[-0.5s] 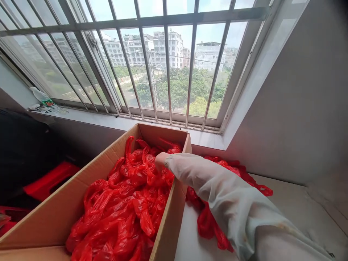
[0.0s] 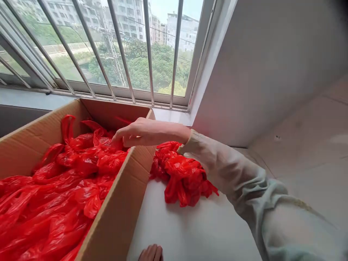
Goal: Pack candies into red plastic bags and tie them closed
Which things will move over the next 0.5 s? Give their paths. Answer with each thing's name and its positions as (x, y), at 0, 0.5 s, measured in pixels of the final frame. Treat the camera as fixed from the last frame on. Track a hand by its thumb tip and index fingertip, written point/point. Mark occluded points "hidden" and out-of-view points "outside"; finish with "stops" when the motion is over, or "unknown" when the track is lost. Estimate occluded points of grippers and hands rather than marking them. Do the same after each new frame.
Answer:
right hand: (128, 147)/(120, 148) (198, 202)/(197, 187)

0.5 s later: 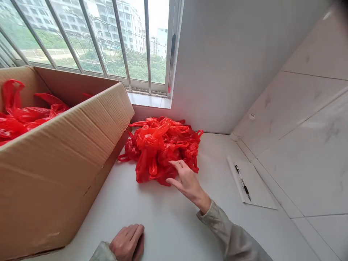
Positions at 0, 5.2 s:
right hand: (167, 179)/(167, 164) (207, 192)/(201, 195)

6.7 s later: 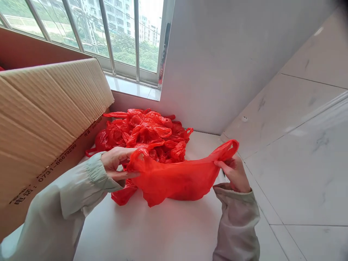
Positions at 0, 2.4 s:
right hand: (215, 160)/(216, 160) (199, 191)/(201, 166)

